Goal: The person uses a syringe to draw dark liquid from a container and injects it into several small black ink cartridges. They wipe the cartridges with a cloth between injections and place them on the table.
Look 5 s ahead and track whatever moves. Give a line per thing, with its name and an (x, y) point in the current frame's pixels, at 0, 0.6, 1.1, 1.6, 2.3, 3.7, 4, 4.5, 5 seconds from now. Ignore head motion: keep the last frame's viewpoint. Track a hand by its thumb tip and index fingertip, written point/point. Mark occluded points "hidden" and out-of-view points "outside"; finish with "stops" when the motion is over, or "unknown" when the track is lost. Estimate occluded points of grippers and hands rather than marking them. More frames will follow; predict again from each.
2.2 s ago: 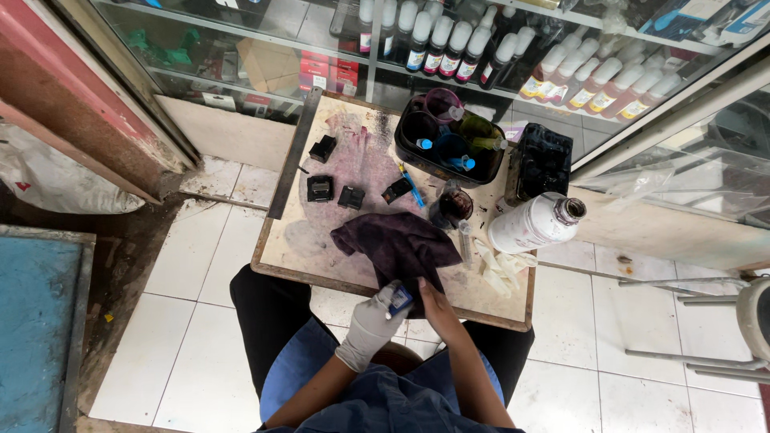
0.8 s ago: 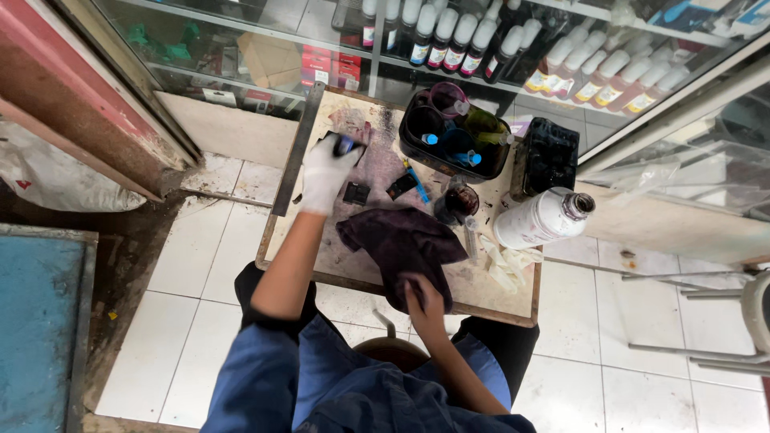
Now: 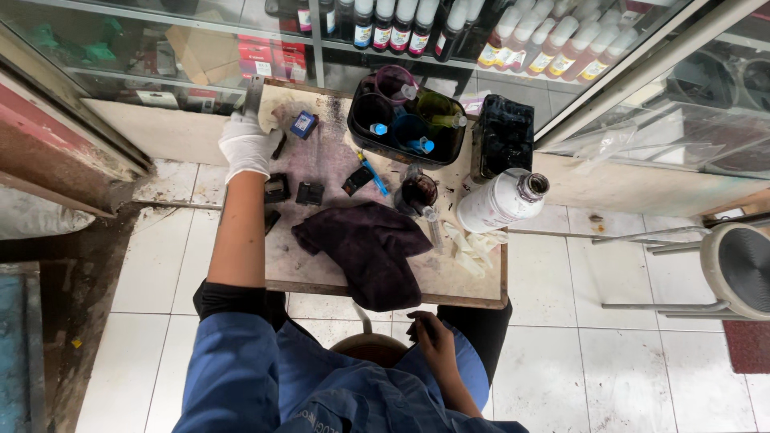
black ink cartridge: (278, 144) (282, 141) (283, 142) (273, 133) (279, 126) (283, 119) stops
black ink cartridge with pale label: (310, 194) (310, 194) (310, 194) (310, 194) (310, 194) (327, 146) (330, 133) stops
left hand: (279, 127)/(252, 121) (266, 146)/(268, 129) (288, 151)/(274, 119) (265, 121)/(262, 122) (291, 130)/(269, 107) (304, 117)/(311, 119) (347, 134)/(329, 137) (338, 139)/(318, 114) (321, 150)/(320, 126)
right hand: (417, 322)/(410, 318) (419, 324)/(411, 321) (413, 322)/(404, 320) (413, 320)/(404, 317) (414, 320)/(406, 316) (408, 316)/(402, 315) (415, 312)/(407, 310) (389, 280)/(382, 272) (353, 192)/(349, 171)

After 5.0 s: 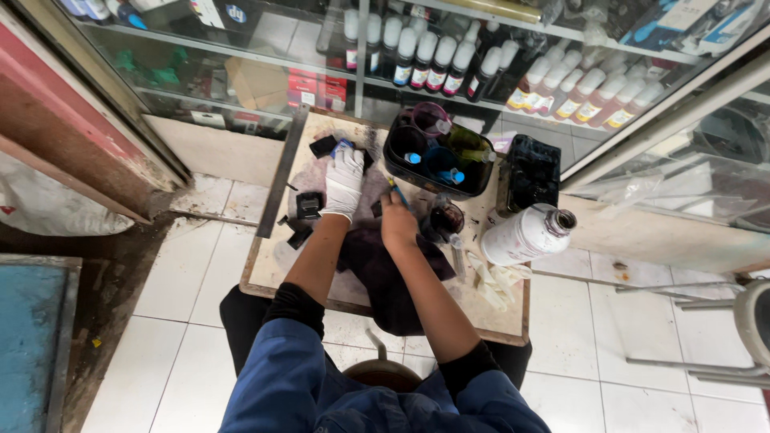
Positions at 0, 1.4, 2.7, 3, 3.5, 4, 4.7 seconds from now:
black ink cartridge with pale label: (363, 159) (374, 157) (386, 137) (388, 137) (377, 134) (362, 146) (362, 146)
black ink cartridge: (381, 206) (386, 177) (390, 178) (389, 177) (387, 175) (383, 161) (380, 163)
square black cartridge holder: (309, 204) (309, 204) (309, 204) (309, 204) (309, 204) (314, 190) (319, 173)
left hand: (357, 175)/(359, 152) (380, 163)/(357, 162) (390, 144)/(375, 122) (392, 149)/(383, 124) (379, 148)/(381, 140) (360, 174)/(350, 162) (317, 189)/(319, 165)
right hand: (386, 216)/(383, 196) (380, 187)/(391, 163) (383, 191)/(395, 165) (381, 187)/(395, 164) (382, 185)/(394, 163) (379, 175)/(389, 158) (398, 233)/(400, 219)

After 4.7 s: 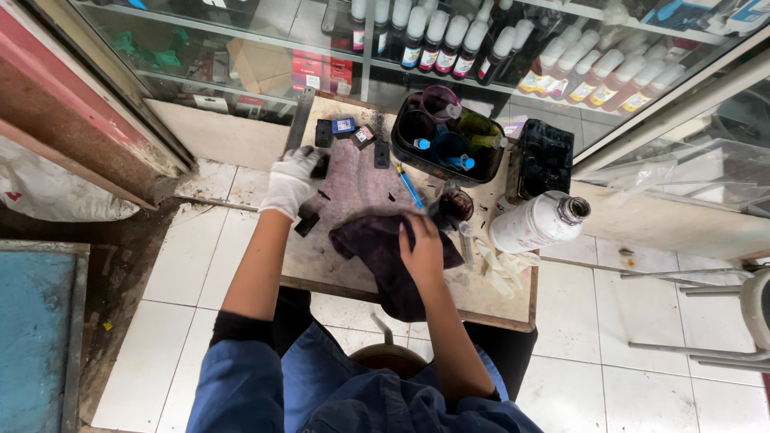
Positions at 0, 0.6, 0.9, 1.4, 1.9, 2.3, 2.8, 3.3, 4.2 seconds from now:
dark purple cloth: (392, 253) (389, 255) (391, 243) (399, 254) (373, 256) (384, 258) stops
clear cup of dark ink: (451, 208) (451, 208) (451, 208) (451, 208) (451, 208) (451, 208) (453, 209) (473, 205) (470, 205)
clear syringe with needle: (467, 244) (467, 244) (467, 244) (467, 244) (467, 244) (465, 238) (461, 225) (472, 219) (488, 229)
left hand: (317, 181)/(319, 156) (286, 249)/(272, 234) (307, 257)/(290, 241) (292, 272)/(279, 259) (376, 292)/(358, 258) (390, 291)/(377, 250) (389, 295)/(376, 254) (389, 294)/(376, 254) (356, 267)/(347, 255)
right hand: (400, 227)/(401, 213) (364, 257)/(369, 226) (353, 218)/(348, 196) (383, 213)/(384, 201) (394, 259)/(392, 242) (462, 244)/(473, 236) (440, 219)/(477, 201) (452, 211)/(492, 208) (481, 225)/(494, 218)

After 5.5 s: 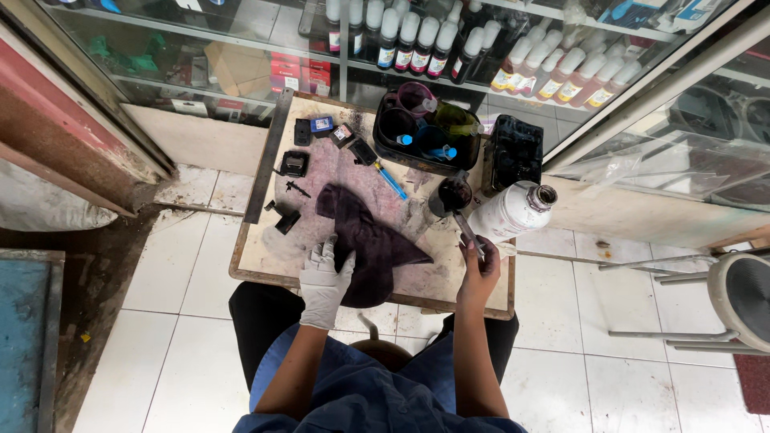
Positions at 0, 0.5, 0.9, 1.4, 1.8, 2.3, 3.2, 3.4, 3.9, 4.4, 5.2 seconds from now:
clear syringe with needle: (468, 232) (380, 248) (380, 267) (407, 260) (411, 279) (475, 227) (467, 226) (469, 225) (472, 231) (447, 251) (413, 274)
left hand: (354, 255)/(333, 237) (355, 261)/(342, 238) (358, 264)/(345, 241) (353, 264)/(345, 242) (354, 264)/(345, 242) (446, 233)/(440, 236) (460, 204)/(454, 216) (460, 204)/(456, 215) (460, 202)/(456, 215) (385, 231)/(379, 222) (328, 196)/(321, 181)
right hand: (474, 246)/(482, 242) (380, 265)/(380, 260) (386, 298)/(383, 299) (422, 266)/(424, 265) (417, 282)/(421, 278) (472, 242)/(478, 235) (458, 224)/(468, 221) (461, 228)/(473, 228) (465, 241)/(481, 235) (440, 265)/(450, 255) (438, 285)/(429, 278)

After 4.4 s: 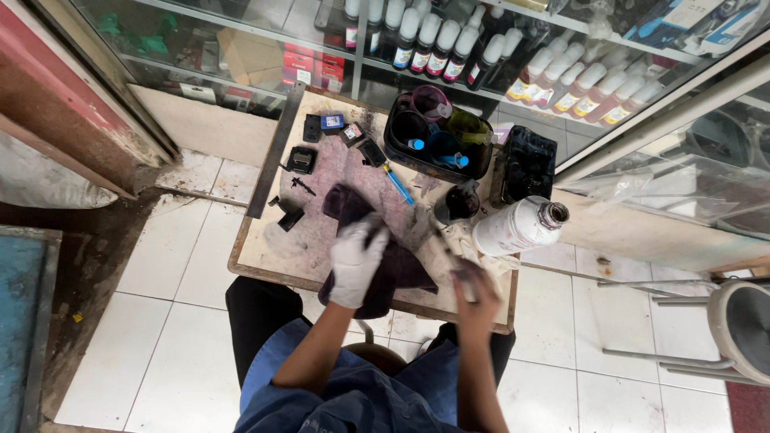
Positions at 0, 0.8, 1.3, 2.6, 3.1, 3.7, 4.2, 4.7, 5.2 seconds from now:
black ink cartridge: (312, 127) (312, 127) (317, 126) (350, 261) stops
clear syringe with needle: (454, 259) (416, 277) (412, 289) (423, 295) (421, 299) stops
left hand: (391, 232)/(385, 223) (335, 192)/(329, 176) (326, 140)/(302, 108) (359, 260)/(355, 242) (361, 264)/(358, 245) stops
right hand: (444, 271)/(455, 262) (439, 290)/(430, 282) (453, 304)/(423, 291) (483, 284)/(438, 301) (482, 289)/(436, 306) (484, 295)/(436, 308) (484, 298)/(434, 309) (480, 300)/(433, 310) (477, 301)/(434, 310)

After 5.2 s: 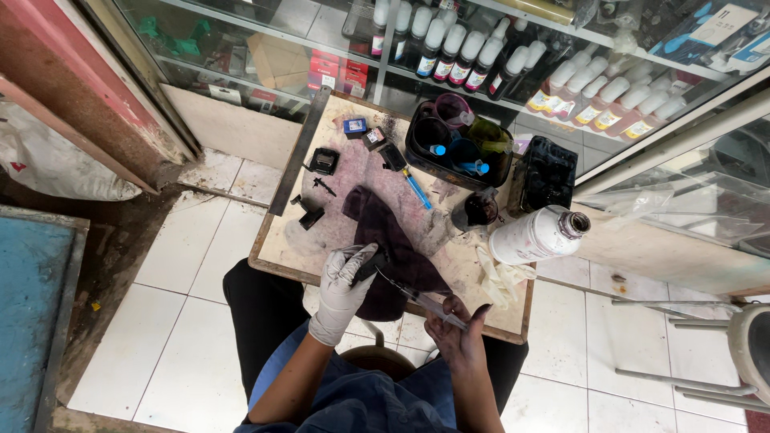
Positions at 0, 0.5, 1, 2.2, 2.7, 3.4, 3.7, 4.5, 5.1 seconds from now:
black ink cartridge: (369, 265) (370, 266) (373, 268) (373, 204) (414, 263) (389, 252) stops
clear syringe with needle: (432, 306) (431, 306) (430, 307) (475, 284) (500, 258) (492, 241) (494, 239) (497, 241) (500, 244)
left hand: (377, 265)/(374, 247) (377, 265)/(374, 249) (380, 269)/(377, 252) (384, 212)/(361, 198) (432, 260)/(425, 249) (495, 214)/(482, 222) (491, 219)/(484, 226) (487, 217)/(480, 224) (497, 243)/(499, 235)
right hand: (490, 307)/(446, 315) (486, 311)/(447, 316) (480, 306)/(452, 317) (489, 306)/(486, 302) (506, 278)/(506, 273) (482, 234)/(493, 232) (488, 237)/(498, 231) (492, 243)/(505, 245) (500, 250)/(513, 238)

